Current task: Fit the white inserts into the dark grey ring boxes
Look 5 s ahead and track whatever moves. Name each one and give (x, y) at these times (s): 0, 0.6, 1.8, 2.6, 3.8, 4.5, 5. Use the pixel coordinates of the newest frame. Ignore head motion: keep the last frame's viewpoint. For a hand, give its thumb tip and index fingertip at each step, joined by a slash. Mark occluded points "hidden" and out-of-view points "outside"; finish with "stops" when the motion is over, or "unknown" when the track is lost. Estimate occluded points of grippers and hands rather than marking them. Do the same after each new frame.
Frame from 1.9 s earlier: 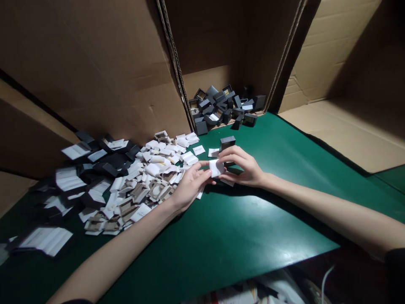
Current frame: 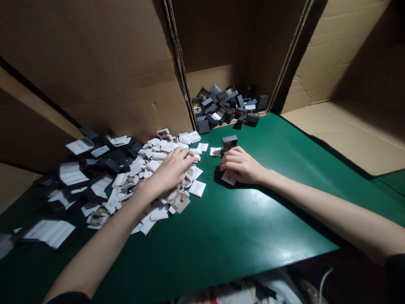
dark grey ring box: (230, 144) (230, 144) (230, 144) (234, 150) stops
white folded card insert: hidden (216, 174) (247, 164) (237, 156) (237, 151) (234, 154) (233, 155)
left hand: (186, 165)/(199, 163) (207, 170)/(214, 176) (231, 180)/(235, 171) (229, 180)/(237, 175) (230, 182)/(240, 175) stops
right hand: (228, 168)/(222, 172) (223, 166)/(216, 160) (247, 159)/(244, 156) (246, 152)/(243, 151) (246, 153)/(242, 156) (244, 161)/(235, 162) (242, 163)/(234, 163)

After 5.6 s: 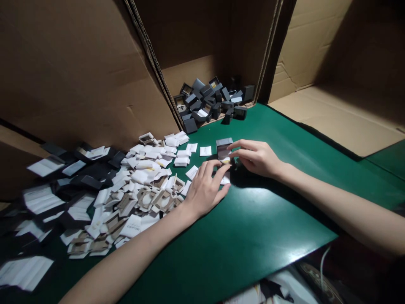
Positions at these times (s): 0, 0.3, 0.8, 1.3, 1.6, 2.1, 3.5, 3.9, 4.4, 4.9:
white ring cushion insert: (182, 161) (182, 161) (188, 161) (196, 161) (217, 165) (227, 156) (230, 157) (224, 163) (220, 166) (217, 168)
left hand: (227, 182)/(230, 167) (219, 174)/(223, 162) (181, 161)/(193, 157) (195, 165)/(200, 149) (215, 172)/(222, 156) (216, 169)/(222, 158) (217, 178)/(228, 166) (220, 172)/(220, 168) (219, 171)/(217, 163) (221, 173)/(217, 164)
right hand: (240, 154)/(230, 159) (245, 153)/(236, 160) (242, 157)/(234, 165) (238, 159)/(230, 164) (228, 174)/(223, 165) (234, 161)/(230, 159) (233, 163)/(231, 158) (235, 157)/(228, 160) (230, 162)/(228, 163) (230, 166)/(229, 166)

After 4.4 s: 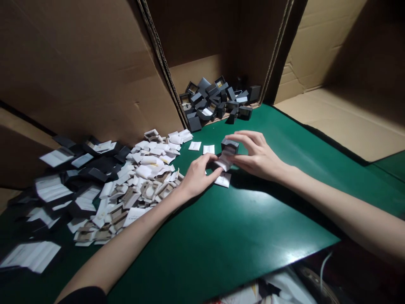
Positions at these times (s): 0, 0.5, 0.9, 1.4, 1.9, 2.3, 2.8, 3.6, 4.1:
left hand: (221, 169)/(220, 161) (224, 171)/(220, 162) (220, 169)/(221, 168) (221, 171)/(220, 170) (223, 172)/(228, 169) (225, 170)/(227, 168) (227, 171)/(228, 171) (223, 172)/(226, 173) (221, 169)/(220, 172)
right hand: (233, 160)/(230, 161) (233, 165)/(231, 165) (231, 162)/(232, 165) (229, 164)/(233, 167) (234, 162)/(236, 165) (233, 163)/(236, 167) (230, 164)/(231, 167) (229, 172)/(230, 171) (229, 167)/(231, 170)

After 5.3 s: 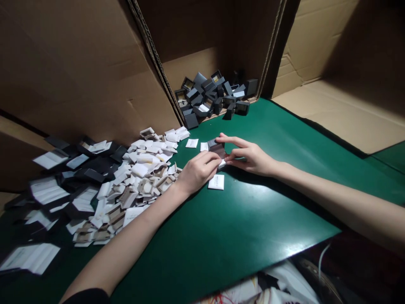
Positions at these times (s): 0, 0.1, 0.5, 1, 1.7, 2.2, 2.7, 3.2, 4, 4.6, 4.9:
dark grey ring box: (218, 153) (218, 153) (217, 152) (217, 152) (218, 151) (217, 151) (213, 149) (215, 153) (222, 159) (227, 163) (229, 166)
white square lid insert: (216, 182) (216, 182) (216, 182) (216, 182) (216, 182) (216, 182) (221, 183) (236, 154) (240, 139) (234, 147) (225, 160)
white ring cushion insert: (221, 163) (221, 162) (221, 163) (222, 162) (221, 162) (220, 159) (216, 155) (218, 160) (224, 160) (229, 166) (236, 171)
left hand: (219, 165)/(222, 165) (219, 165)/(219, 169) (220, 164)/(220, 166) (220, 165)/(220, 167) (218, 174)/(225, 165) (218, 173)/(224, 167) (207, 166)/(217, 151) (218, 170)/(222, 160) (217, 174)/(228, 163) (223, 176)/(234, 168) (227, 180)/(239, 172)
right hand: (229, 163)/(229, 167) (229, 163)/(229, 166) (229, 163)/(230, 166) (227, 163)/(230, 166) (230, 166)/(225, 166) (229, 165)/(227, 166) (225, 196)/(222, 189) (229, 156)/(227, 152) (239, 142)/(234, 131) (236, 146)/(236, 141) (229, 156)/(229, 156)

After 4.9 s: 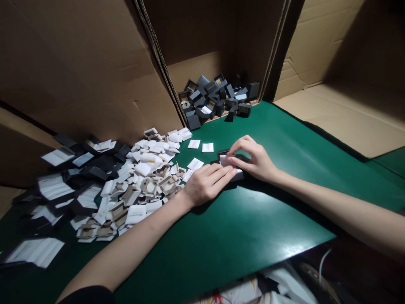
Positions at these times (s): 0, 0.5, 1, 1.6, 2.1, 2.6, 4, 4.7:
dark grey ring box: (230, 167) (233, 170) (231, 180) (152, 143) (18, 160) (60, 155) stops
white square lid insert: (226, 160) (229, 160) (226, 168) (134, 134) hidden hidden hidden hidden
white ring cushion insert: (237, 171) (240, 176) (232, 187) (157, 151) (108, 155) (56, 158) stops
dark grey ring box: hidden hidden hidden hidden hidden hidden (247, 135) (233, 163)
dark grey ring box: hidden hidden hidden hidden hidden hidden (257, 121) (251, 129)
left hand: (228, 181)/(240, 173) (234, 189)/(243, 180) (228, 175)/(225, 166) (135, 140)/(136, 132) outside (146, 153)/(150, 136) (212, 177)/(213, 164) (205, 172)/(212, 152)
right hand: (230, 157)/(230, 157) (229, 159)/(225, 154) (229, 176)/(222, 159) (232, 164)/(227, 155) (230, 167)/(224, 161) (236, 144)/(233, 146) (246, 126)/(249, 117) (245, 155)/(242, 150)

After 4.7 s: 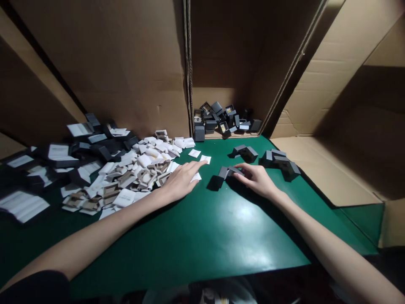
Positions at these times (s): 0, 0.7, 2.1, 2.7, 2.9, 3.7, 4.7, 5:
dark grey ring box: (223, 177) (227, 166) stops
white folded card insert: hidden hidden (191, 169) (218, 198) (220, 195) (231, 170) (243, 164) (247, 169)
left hand: (197, 178)/(209, 163) (199, 173)/(210, 162) (185, 166)/(192, 167) (216, 197)/(218, 194) (218, 198)/(218, 198) (207, 172)/(213, 170) (212, 176)/(220, 166) (208, 173)/(210, 161)
right hand: (235, 173)/(234, 170) (236, 169)/(242, 176) (232, 185)/(237, 190) (221, 202)/(221, 190) (226, 193)/(225, 194) (234, 171)/(234, 170) (248, 160)/(249, 158) (253, 163)/(251, 163)

